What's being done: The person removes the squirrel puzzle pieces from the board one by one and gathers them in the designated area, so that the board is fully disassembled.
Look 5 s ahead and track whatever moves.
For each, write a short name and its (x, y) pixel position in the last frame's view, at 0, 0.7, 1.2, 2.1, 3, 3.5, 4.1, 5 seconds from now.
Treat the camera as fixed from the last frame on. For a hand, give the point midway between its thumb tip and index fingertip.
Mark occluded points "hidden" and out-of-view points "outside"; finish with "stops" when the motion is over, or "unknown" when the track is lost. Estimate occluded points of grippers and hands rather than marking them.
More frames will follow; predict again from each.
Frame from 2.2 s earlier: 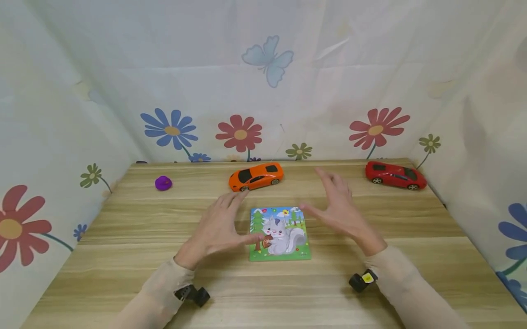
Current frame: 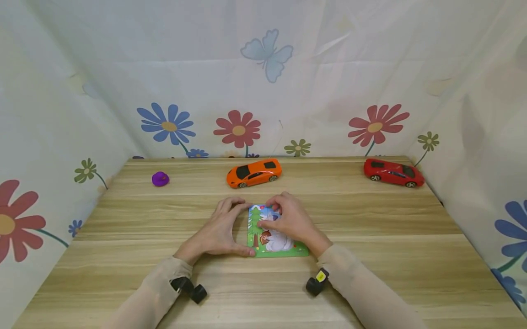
puzzle piece with treetop and blue sky: (261, 214) (261, 214) (260, 213) (262, 213) (320, 184) (354, 193) (362, 205) (362, 208)
right hand: (257, 215) (257, 215) (260, 213) (262, 212) (319, 184) (352, 193) (359, 203) (360, 206)

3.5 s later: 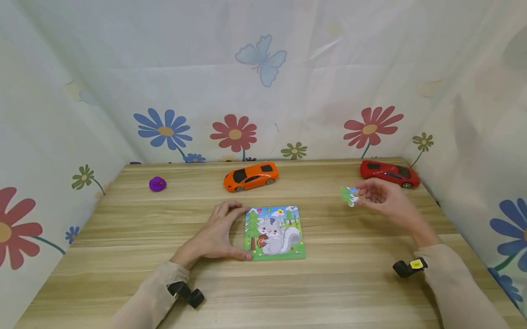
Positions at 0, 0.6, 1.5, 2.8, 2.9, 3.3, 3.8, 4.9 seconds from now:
puzzle piece with treetop and blue sky: (350, 195) (358, 206) stops
right hand: (348, 194) (356, 204) (356, 207) (356, 207) (356, 206) (354, 199) (331, 182) (270, 197)

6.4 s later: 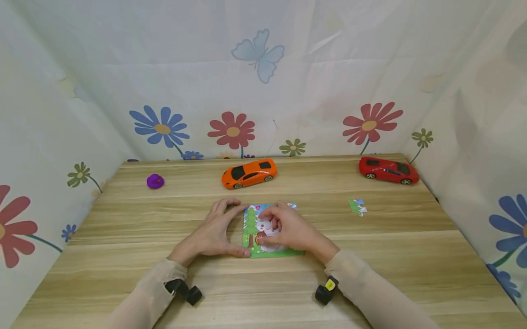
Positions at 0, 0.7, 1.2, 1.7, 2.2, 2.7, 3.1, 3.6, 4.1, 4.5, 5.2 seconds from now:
right hand: (255, 228) (255, 229) (255, 230) (254, 228) (254, 228) (255, 228) (255, 228) (254, 228) (254, 228) (254, 227) (262, 214)

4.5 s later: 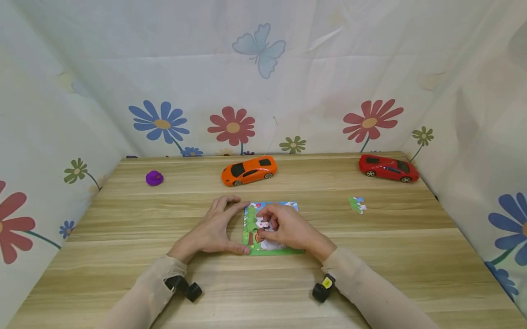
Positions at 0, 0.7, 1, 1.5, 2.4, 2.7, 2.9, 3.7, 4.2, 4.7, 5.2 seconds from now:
puzzle piece with tree and squirrel cheek: (257, 222) (260, 221) (285, 198) (320, 187) (371, 206) (370, 220) (370, 226) (369, 230) stops
right hand: (254, 224) (262, 211) (281, 199) (314, 187) (364, 205) (363, 218) (361, 223) (361, 228) (361, 227) (364, 220) (359, 204)

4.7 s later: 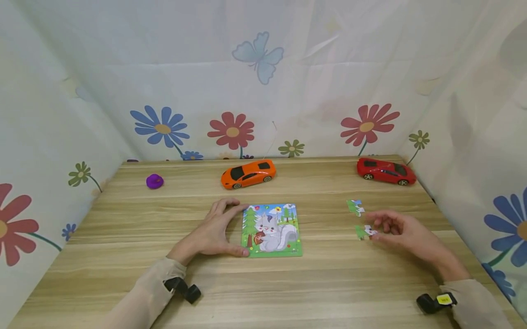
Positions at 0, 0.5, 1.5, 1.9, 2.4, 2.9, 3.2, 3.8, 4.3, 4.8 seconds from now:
right hand: (361, 222) (357, 206) (296, 188) (270, 201) (257, 221) (254, 232) (253, 236) stops

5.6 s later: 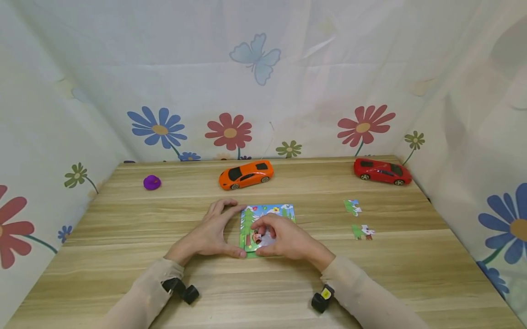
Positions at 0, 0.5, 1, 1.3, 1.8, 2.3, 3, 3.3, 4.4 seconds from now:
puzzle piece with tree trunk and acorn: (253, 240) (254, 238) (258, 228) (271, 216) (317, 188) (352, 191) (370, 233) (372, 249) (372, 258)
right hand: (249, 238) (250, 236) (254, 228) (267, 214) (310, 189) (345, 193) (362, 230) (364, 245) (362, 251)

